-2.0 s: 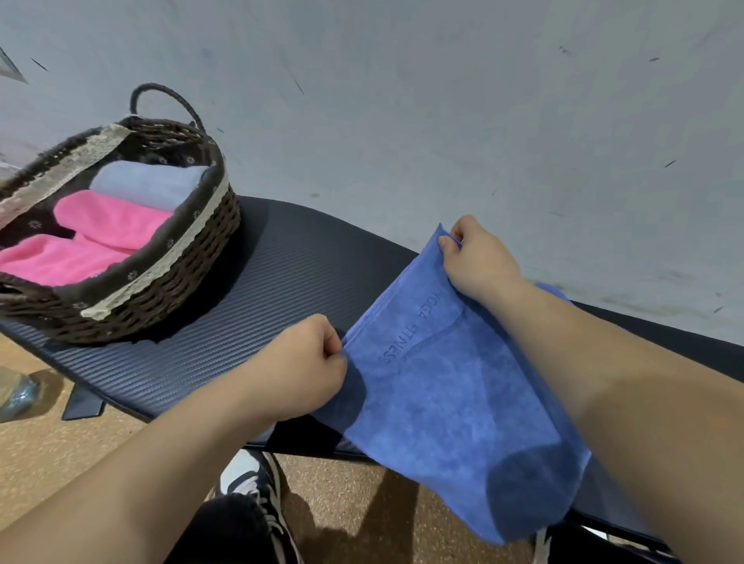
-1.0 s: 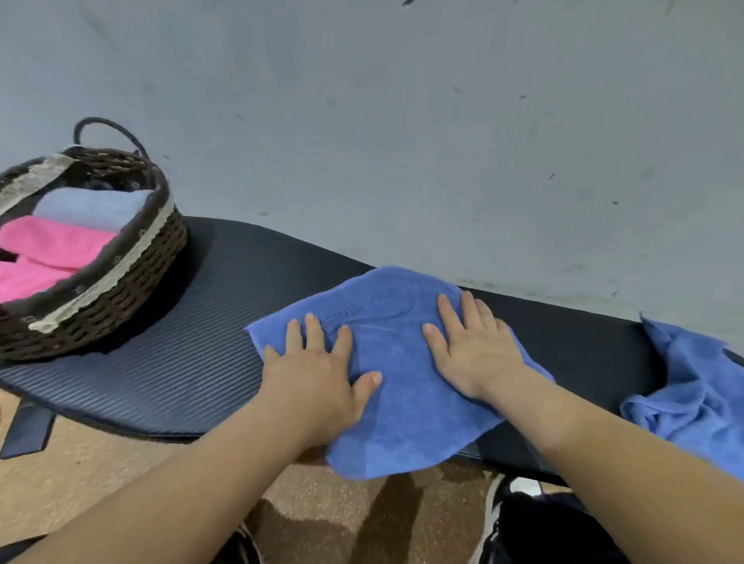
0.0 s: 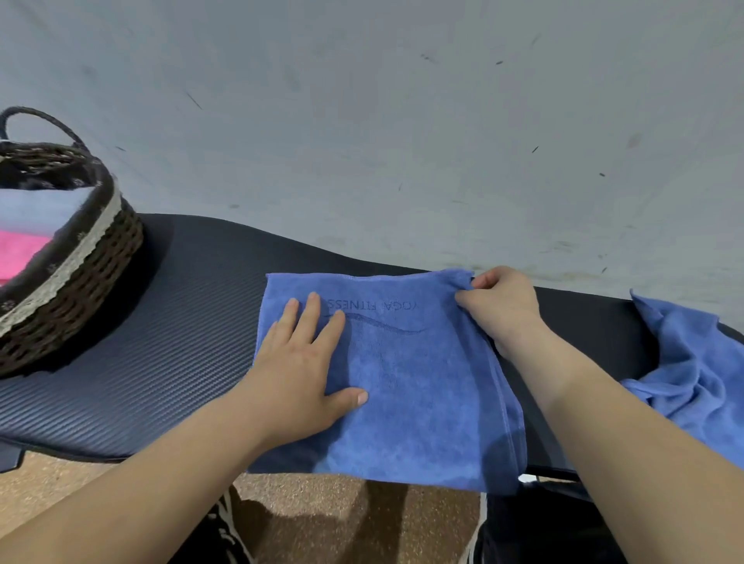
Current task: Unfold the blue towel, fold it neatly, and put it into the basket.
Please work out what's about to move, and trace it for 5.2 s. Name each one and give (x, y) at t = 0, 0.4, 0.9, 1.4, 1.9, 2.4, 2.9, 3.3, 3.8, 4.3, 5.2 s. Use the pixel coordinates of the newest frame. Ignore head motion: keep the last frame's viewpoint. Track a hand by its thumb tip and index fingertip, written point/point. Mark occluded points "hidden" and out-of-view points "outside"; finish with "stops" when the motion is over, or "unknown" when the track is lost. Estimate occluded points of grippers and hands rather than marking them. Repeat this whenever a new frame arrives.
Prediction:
blue microfiber towel: (392, 378) (390, 376) (395, 376) (385, 365) (389, 372) (416, 394) (409, 366) (401, 371) (401, 377) (394, 374) (409, 363)
left hand: (366, 388)/(338, 302) (362, 397)/(317, 294) (346, 488)/(330, 407) (299, 443)/(315, 406) (275, 392)/(271, 410) (283, 356)/(277, 360) (298, 306)/(287, 323) (301, 371)/(262, 397) (276, 374)/(262, 379) (276, 309)/(264, 323) (317, 345)/(278, 367)
right hand: (467, 297)/(472, 294) (468, 284)/(479, 284) (455, 285)/(458, 280) (421, 525)/(403, 422) (516, 425)/(508, 429) (521, 389)/(507, 374) (489, 320)/(491, 333) (459, 342)/(473, 296) (456, 359)/(483, 322) (448, 335)/(454, 299) (356, 377)/(359, 318)

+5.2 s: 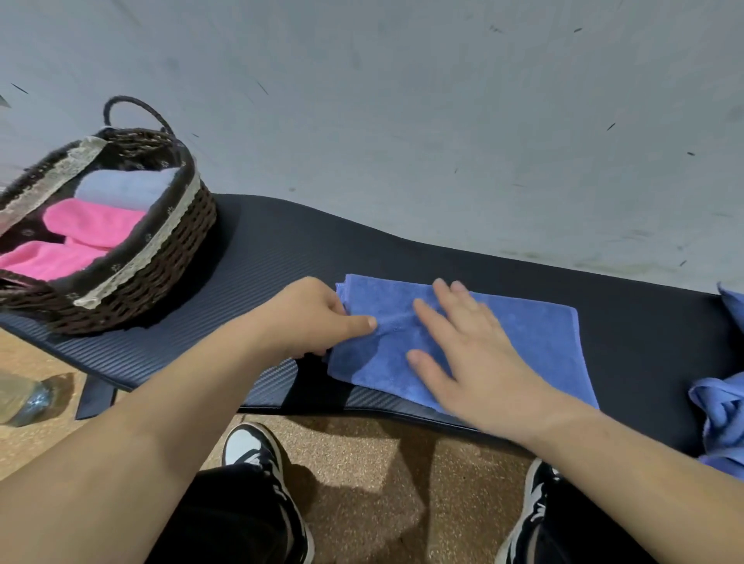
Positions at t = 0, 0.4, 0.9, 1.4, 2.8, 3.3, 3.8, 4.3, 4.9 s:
blue microfiber towel: (465, 343) (458, 348) (458, 351) (455, 354) (428, 328) stops
left hand: (374, 319)/(337, 337) (352, 319)/(327, 330) (342, 325)/(328, 337) (375, 341)/(348, 323) (319, 375)/(332, 352) (319, 336)/(335, 333) (316, 350)/(317, 358) (301, 320)/(328, 326) (335, 270)/(328, 277)
right hand: (413, 351)/(415, 297) (395, 369)/(398, 311) (401, 354)/(396, 309) (427, 357)/(439, 306) (493, 387)/(494, 358) (501, 378)/(493, 351) (522, 378)/(522, 373) (491, 368)/(533, 371) (440, 343)/(455, 326)

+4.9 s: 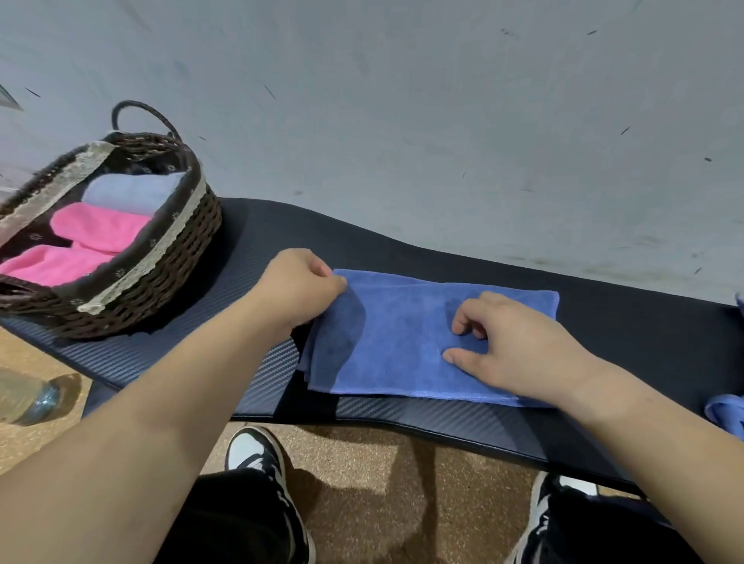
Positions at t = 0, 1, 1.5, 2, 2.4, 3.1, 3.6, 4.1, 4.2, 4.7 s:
blue microfiber towel: (428, 340) (425, 338) (413, 338) (471, 353) (493, 350) (472, 348) (499, 352) (519, 361) (521, 354) (495, 360)
left hand: (339, 277)/(331, 284) (354, 312)/(315, 276) (346, 309)/(332, 306) (461, 303)/(450, 300) (522, 345)/(519, 343) (440, 327)/(413, 320) (518, 349)/(489, 300) (517, 347)/(499, 338) (520, 343)/(505, 331) (496, 348)/(485, 329)
right hand: (445, 353)/(460, 336) (452, 349)/(471, 288) (420, 378)/(434, 315) (509, 303)/(511, 323) (516, 296)/(521, 327) (466, 375)/(466, 280) (461, 396)/(469, 294) (520, 359)/(526, 334) (519, 355)/(521, 338) (500, 312)/(499, 342)

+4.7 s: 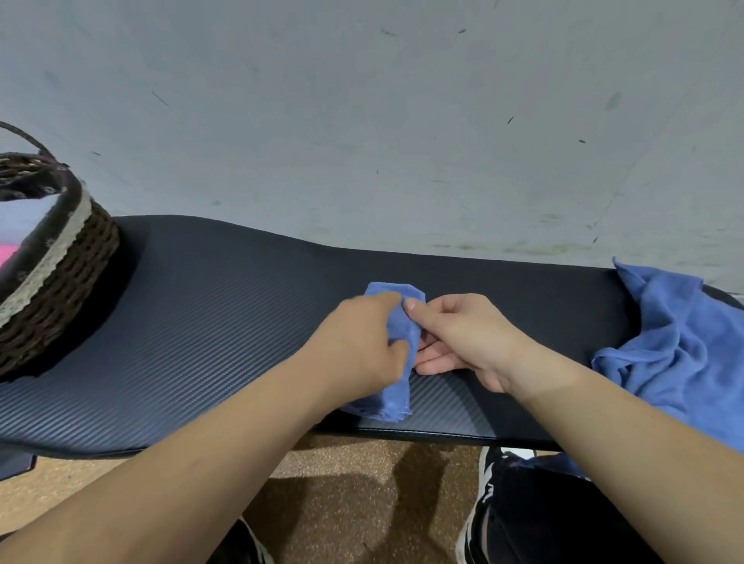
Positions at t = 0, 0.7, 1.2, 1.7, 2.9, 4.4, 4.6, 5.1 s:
blue microfiber towel: (393, 349) (327, 327) (64, 232) outside outside stops
blue microfiber towel: (677, 351) (677, 351) hidden hidden hidden (511, 350) (444, 332) (419, 356)
left hand: (403, 337)/(392, 319) (350, 334)/(342, 297) (45, 286)/(27, 221) outside (52, 228)/(101, 212) (404, 310)/(394, 301) (370, 297)/(368, 309) (345, 322)/(347, 317)
right hand: (404, 301)/(409, 330) (360, 280)/(339, 288) (79, 225)/(89, 228) outside (127, 259)/(146, 264) (420, 274)/(420, 287) (435, 316)/(446, 303) (445, 324)/(468, 325)

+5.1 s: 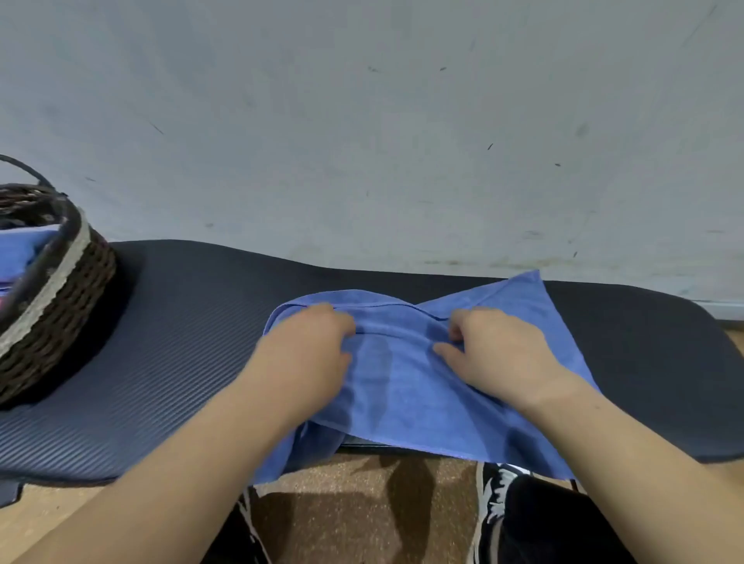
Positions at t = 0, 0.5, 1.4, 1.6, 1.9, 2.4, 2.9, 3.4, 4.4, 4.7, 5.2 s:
blue microfiber towel: (413, 374) (431, 379) (412, 368) (431, 369) (448, 361) (429, 363) (423, 358) (391, 359) (380, 370) (380, 368) (389, 368)
left hand: (341, 342)/(343, 337) (291, 361)/(266, 363) (241, 299)/(253, 287) (230, 351)/(215, 357) (310, 361)/(276, 372) (227, 302)/(227, 292) (263, 343)/(246, 334) (177, 371)/(184, 352) (406, 342)/(397, 330) (418, 346)/(404, 319) (450, 423)/(438, 340)
right hand: (436, 341)/(458, 341) (461, 381)/(491, 320) (372, 402)/(374, 307) (407, 400)/(400, 302) (358, 384)/(362, 314) (353, 426)/(349, 317) (337, 393)/(362, 316) (289, 408)/(335, 309) (463, 298)/(483, 276) (489, 310)/(518, 288) (510, 350)/(538, 312)

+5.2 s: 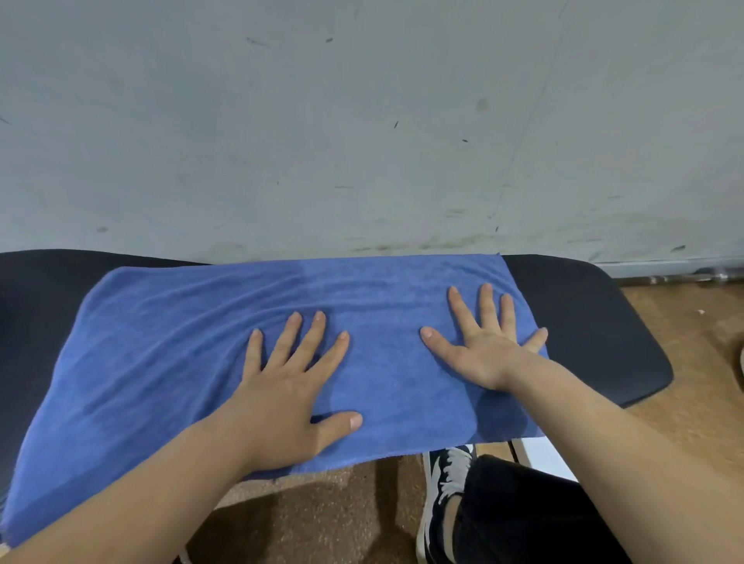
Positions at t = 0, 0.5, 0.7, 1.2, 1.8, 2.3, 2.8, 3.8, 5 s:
blue microfiber towel: (296, 366) (320, 365) (321, 366) (317, 360) (281, 373) (349, 362) (405, 372) (309, 367) (294, 364)
left hand: (359, 416)/(346, 330) (145, 348)/(87, 348) (130, 355)/(93, 363) (138, 307)/(148, 307) (5, 243)/(1, 259) (294, 235)/(292, 243) (471, 254)/(454, 267) (230, 305)/(210, 256) (199, 320)/(179, 327)
right hand: (421, 330)/(450, 289) (285, 370)/(295, 306) (230, 375)/(243, 324) (65, 402)/(100, 381) outside/(54, 398) (363, 368)/(358, 371) (503, 370)/(497, 368) (346, 329)/(365, 281) (265, 343)/(282, 318)

